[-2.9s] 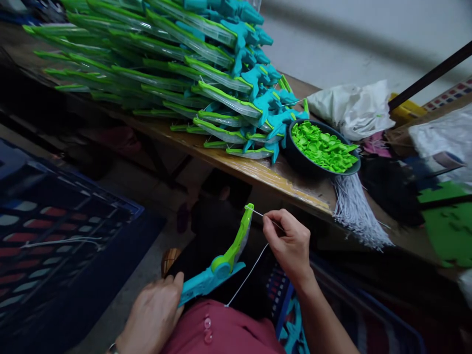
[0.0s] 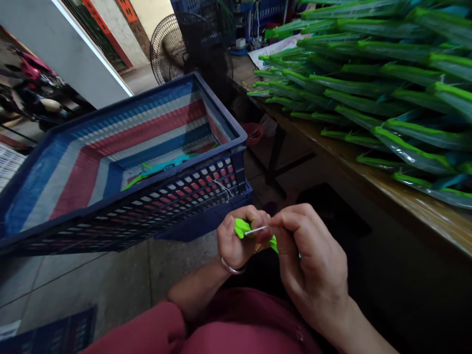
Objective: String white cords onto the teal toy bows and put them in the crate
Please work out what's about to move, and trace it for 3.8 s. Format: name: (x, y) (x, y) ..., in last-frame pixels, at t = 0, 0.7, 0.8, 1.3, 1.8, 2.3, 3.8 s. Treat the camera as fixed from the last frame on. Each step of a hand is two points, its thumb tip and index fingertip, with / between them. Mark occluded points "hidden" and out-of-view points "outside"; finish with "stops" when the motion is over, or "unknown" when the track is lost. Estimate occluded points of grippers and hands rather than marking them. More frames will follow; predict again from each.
teal and green toy bow: (274, 244) (256, 215) (259, 212) (340, 314) (403, 338) (403, 332) (407, 341)
white cord: (257, 230) (356, 306) (369, 302) (324, 242) (434, 312) (426, 305) (431, 314)
left hand: (232, 211)/(253, 237) (242, 200)/(269, 223) (249, 201)/(275, 219) (269, 210)/(278, 205) (273, 216)/(278, 224) (275, 213)/(273, 226) (282, 213)/(274, 230)
right hand: (279, 227)/(267, 230) (265, 236)/(254, 219) (267, 232)/(258, 215) (347, 214)/(340, 217) (283, 221)/(284, 230) (284, 221)/(284, 232) (296, 226)/(288, 229)

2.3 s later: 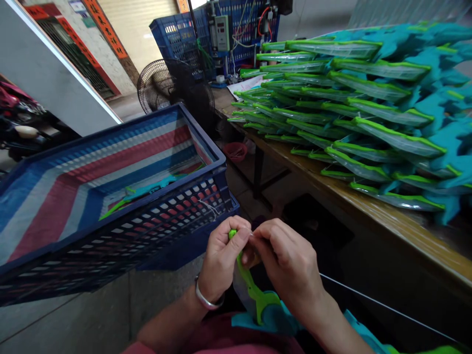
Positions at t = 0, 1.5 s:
right hand: (256, 235)/(256, 245) (265, 239)/(260, 242)

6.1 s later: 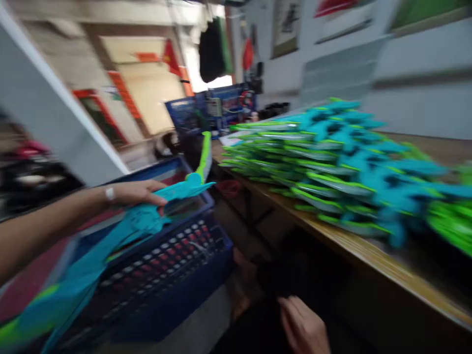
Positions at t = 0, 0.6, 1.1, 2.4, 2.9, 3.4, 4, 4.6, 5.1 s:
teal and green toy bow: (140, 218) (304, 259) (275, 259) (270, 276) (274, 284) (273, 280) (274, 278) (257, 256) (239, 264)
small green plastic cap: hidden hidden hidden (276, 284) (282, 292) (281, 289) (282, 286) (258, 260) hidden
left hand: (168, 209)/(167, 206) (311, 231)/(310, 228) (282, 245)/(284, 243) (277, 288)/(275, 262) (281, 295)/(273, 266) (280, 294)/(273, 265) (280, 288)/(273, 266) (259, 251)/(252, 246) unknown

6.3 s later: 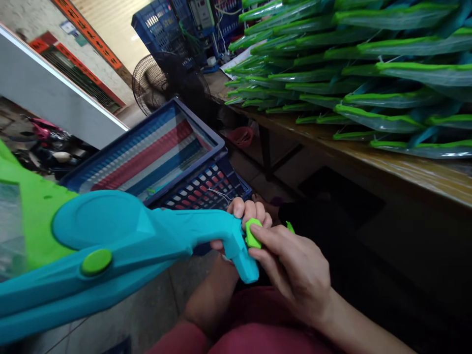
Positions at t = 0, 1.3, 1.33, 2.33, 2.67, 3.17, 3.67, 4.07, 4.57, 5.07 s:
teal and green toy bow: (232, 239) (230, 239) (230, 239) (236, 238) (238, 237) (267, 230) (292, 250) (295, 259) (287, 254) (310, 259)
small green plastic cap: (253, 233) (247, 239) (247, 240) (248, 237) (252, 232) (274, 228) (291, 256) (296, 263) (290, 255) (309, 257)
left hand: (211, 253)/(236, 219) (202, 244)/(233, 219) (200, 245)/(233, 219) (215, 239)/(236, 218) (219, 238)/(241, 215) (270, 219)/(265, 206) (295, 262)/(292, 234) (297, 276)/(296, 261) (287, 270)/(288, 259) (304, 276)/(328, 275)
right hand: (255, 251)/(248, 231) (254, 267)/(246, 239) (250, 273)/(246, 239) (250, 257)/(241, 249) (250, 256)/(245, 230) (267, 278)/(292, 253) outside unknown

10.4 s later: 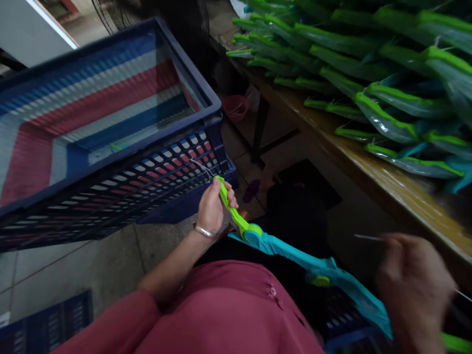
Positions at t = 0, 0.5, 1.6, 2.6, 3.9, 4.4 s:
teal and green toy bow: (321, 270) (261, 249) (222, 228) (220, 227) hidden hidden
white cord: hidden (240, 223) (232, 224) (230, 229) (412, 350) (455, 350)
left hand: (218, 174)/(229, 188) (203, 210)/(234, 229) (207, 211)/(232, 229) (209, 211)/(231, 231) unknown

